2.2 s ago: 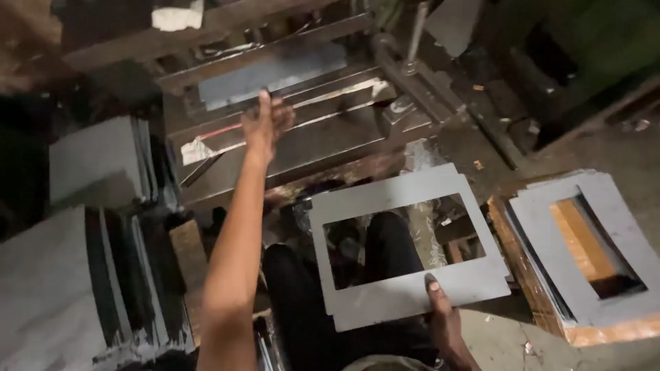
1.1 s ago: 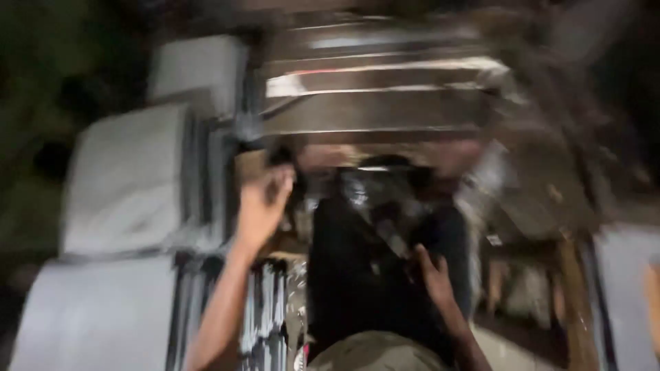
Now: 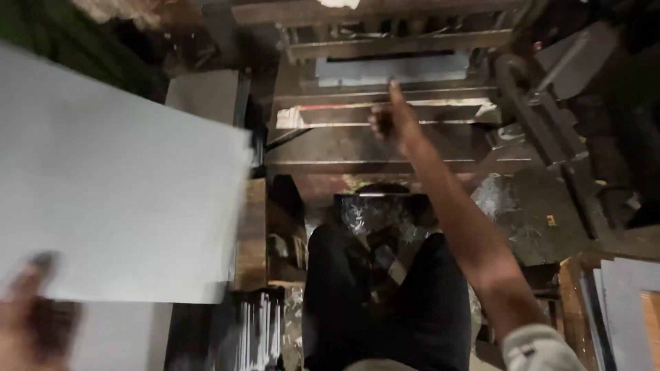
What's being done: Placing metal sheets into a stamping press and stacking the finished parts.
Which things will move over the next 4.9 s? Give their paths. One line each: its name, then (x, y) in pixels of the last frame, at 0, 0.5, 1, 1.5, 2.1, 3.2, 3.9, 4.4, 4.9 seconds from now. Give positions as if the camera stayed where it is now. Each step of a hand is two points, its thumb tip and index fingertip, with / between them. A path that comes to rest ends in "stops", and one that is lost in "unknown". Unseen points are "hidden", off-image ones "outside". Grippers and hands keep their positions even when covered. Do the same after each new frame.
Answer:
grey metal sheet: (392, 64) (386, 85) (452, 214) (499, 275) (452, 284) outside stops
grey metal sheet: (108, 185) (281, 235) (292, 196) (377, 82) (380, 67) (394, 66) (394, 66) (394, 66) (389, 77)
grey metal sheet: hidden (131, 201) (131, 201) (131, 201) (131, 201) hidden (142, 207) (90, 190) (285, 239)
left hand: (31, 260)/(28, 241) (253, 273)/(242, 259) (284, 227)/(255, 217) (357, 95)/(346, 103) (357, 74)/(359, 84) (331, 226)/(333, 220) (213, 196)/(171, 181) (45, 286)/(46, 289) (253, 278)/(249, 268)
right hand: (396, 79)/(376, 111) (398, 106)/(380, 123) (444, 283)/(466, 259) outside/(498, 360) (475, 330)/(470, 326) (537, 303)/(508, 307) (411, 268)/(414, 271) (411, 123)/(395, 139) (398, 88)/(379, 115)

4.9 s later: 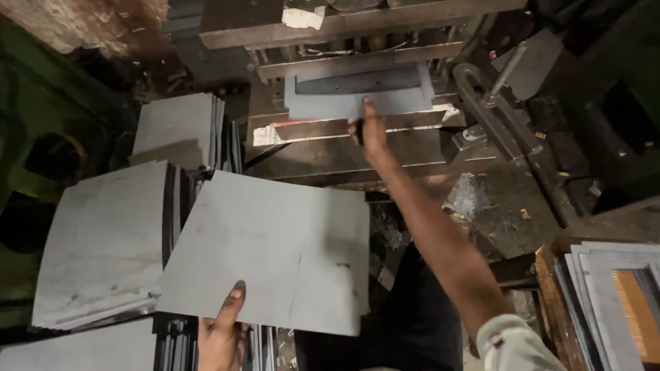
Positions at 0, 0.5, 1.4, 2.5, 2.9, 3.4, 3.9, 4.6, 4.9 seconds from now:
grey metal sheet: (358, 88) (359, 110) (476, 253) (440, 283) (450, 288) outside outside stops
grey metal sheet: (270, 253) (272, 242) (327, 152) (354, 76) (366, 78) stops
grey metal sheet: (103, 239) (103, 239) (103, 239) (103, 239) (103, 239) (103, 239) (103, 239) (116, 234) (37, 234)
left hand: (239, 294)/(234, 285) (255, 276)/(243, 269) (309, 192)/(294, 182) (334, 81)/(332, 98) (348, 100)/(360, 109) (358, 263)/(359, 261) (338, 262)/(338, 252) (166, 220)/(145, 212) (14, 260)/(15, 274)
right hand: (368, 97)/(352, 124) (370, 132)/(357, 151) (495, 313)/(469, 311) (458, 329)/(452, 328) (471, 332)/(465, 330) outside/(641, 355) (474, 302)/(471, 287) (393, 273)/(398, 276) (396, 175)/(385, 175)

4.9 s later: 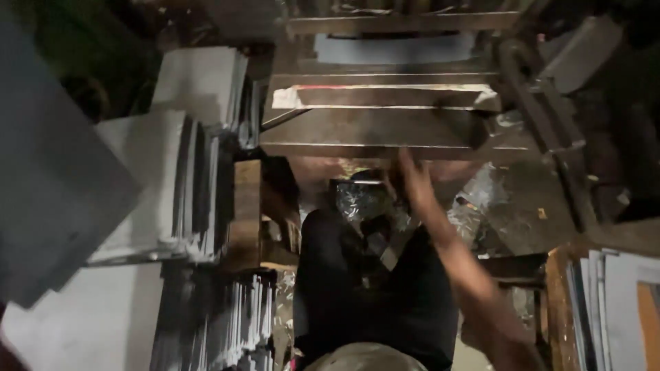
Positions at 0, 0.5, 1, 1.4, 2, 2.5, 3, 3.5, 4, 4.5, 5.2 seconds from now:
grey metal sheet: (394, 48) (394, 48) (408, 134) (504, 254) (467, 272) (443, 271) (452, 270) (452, 278) (648, 314) (654, 342) (654, 342)
grey metal sheet: (52, 170) (265, 225) (259, 214) (355, 119) (374, 60) (375, 65) (376, 49) (377, 43) stops
left hand: (30, 192)/(31, 204) (231, 266)/(224, 249) (242, 244)/(229, 237) (333, 151)/(323, 142) (355, 72)/(359, 76) (364, 74)/(358, 84) (370, 53)/(380, 67) (377, 64)/(384, 79) (363, 235)/(364, 230) (356, 244)/(359, 241) (364, 251)/(365, 249)
right hand: (408, 156)/(397, 155) (402, 52)/(380, 78) (422, 185)/(409, 192) (503, 314)/(473, 317) (470, 322)/(461, 319) (455, 315)/(452, 315) (458, 312)/(445, 320) (466, 319)/(458, 319) (640, 368)/(587, 348) (547, 308)/(559, 315) (561, 285)/(607, 288)

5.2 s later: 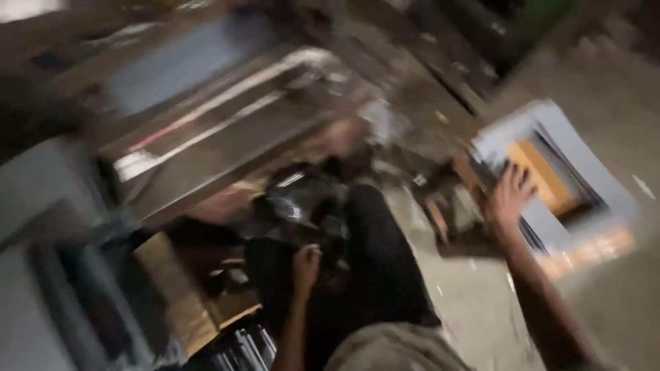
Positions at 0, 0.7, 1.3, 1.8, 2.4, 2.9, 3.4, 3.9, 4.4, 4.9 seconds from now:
grey metal sheet: (186, 64) (210, 64) (248, 116) (487, 194) (549, 181) stops
grey metal sheet: (12, 353) (12, 353) (12, 353) (12, 353) (12, 353) (12, 353) (12, 353) (34, 340) (191, 235) (218, 98)
left hand: (316, 248)/(317, 245) (318, 248)/(321, 246) (319, 246)/(322, 243) (317, 250)/(320, 246) (316, 257)/(316, 249) (60, 276)/outside outside outside (153, 301)/(138, 304) (227, 141)/(229, 156)
right hand: (473, 180)/(503, 162) (208, 55)/(209, 92) (278, 165)/(281, 155) (495, 246)/(472, 248) (434, 214)/(418, 228) (344, 234)/(350, 248) (349, 238)/(345, 240) (335, 238)/(338, 237) (337, 244)/(336, 246) (347, 246)/(347, 246)

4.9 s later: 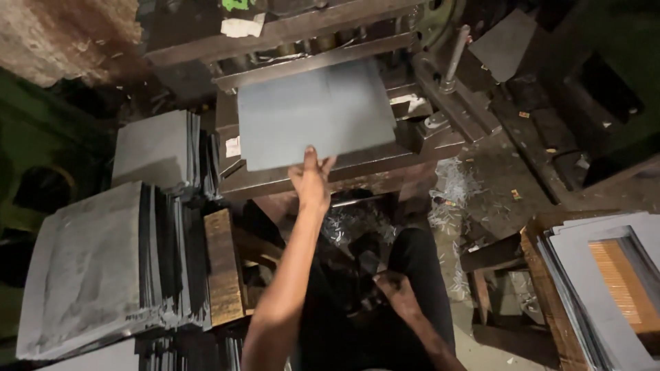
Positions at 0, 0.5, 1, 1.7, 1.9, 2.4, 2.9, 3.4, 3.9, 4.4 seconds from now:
grey metal sheet: (315, 113) (318, 86) (319, 84) (313, 86) (313, 86) (313, 86) (313, 86) (317, 125) (442, 249) (450, 260)
grey metal sheet: (82, 263) (82, 263) (82, 263) (82, 263) (94, 258) outside (262, 268) (255, 274) (290, 164) (306, 101)
left hand: (309, 149)/(305, 162) (305, 94)/(314, 104) (303, 98)/(318, 107) (148, 219)/(85, 225) (166, 242)/(111, 240) outside (237, 304)/(230, 291) (241, 307)/(234, 298) (281, 203)/(276, 192) (298, 112)/(301, 115)
right hand: (377, 278)/(377, 280) (378, 283)/(380, 282) (373, 285)/(375, 289) (367, 282)/(366, 281) (365, 288)/(361, 285) (372, 267)/(369, 268) (332, 90)/(320, 120) (341, 147)/(336, 162) (465, 301)/(446, 305) (470, 307)/(454, 308)

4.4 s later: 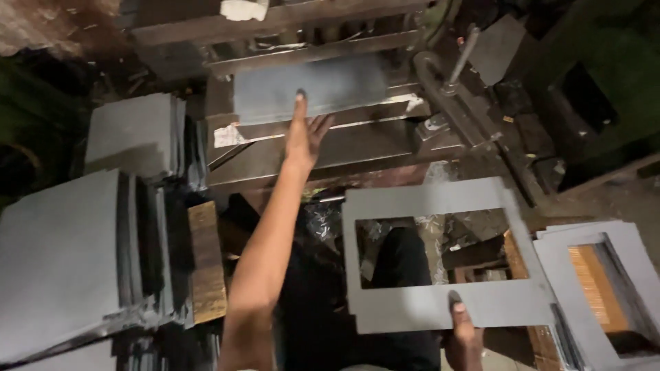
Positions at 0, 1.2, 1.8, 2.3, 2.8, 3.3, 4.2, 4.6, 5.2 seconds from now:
grey metal sheet: (445, 256) outside (616, 309) stops
grey metal sheet: (309, 90) (333, 80) (333, 80) (333, 80) (333, 80) (329, 87) (475, 261) (455, 268) (421, 278)
grey metal sheet: (57, 263) (57, 263) (57, 263) (70, 271) (182, 275) (276, 278) (315, 142) (332, 94) (334, 98)
left hand: (301, 101)/(302, 104) (339, 234)/(340, 231) (218, 236)/(213, 225) (174, 229)/(113, 220) unknown
right hand: (461, 301)/(445, 301) (637, 342)/(584, 326) (420, 273)/(414, 267) (385, 274)/(384, 287) (370, 168)/(358, 186) (340, 84)/(325, 112) (490, 313)/(467, 311) (472, 322)/(462, 312) (443, 315)/(434, 324)

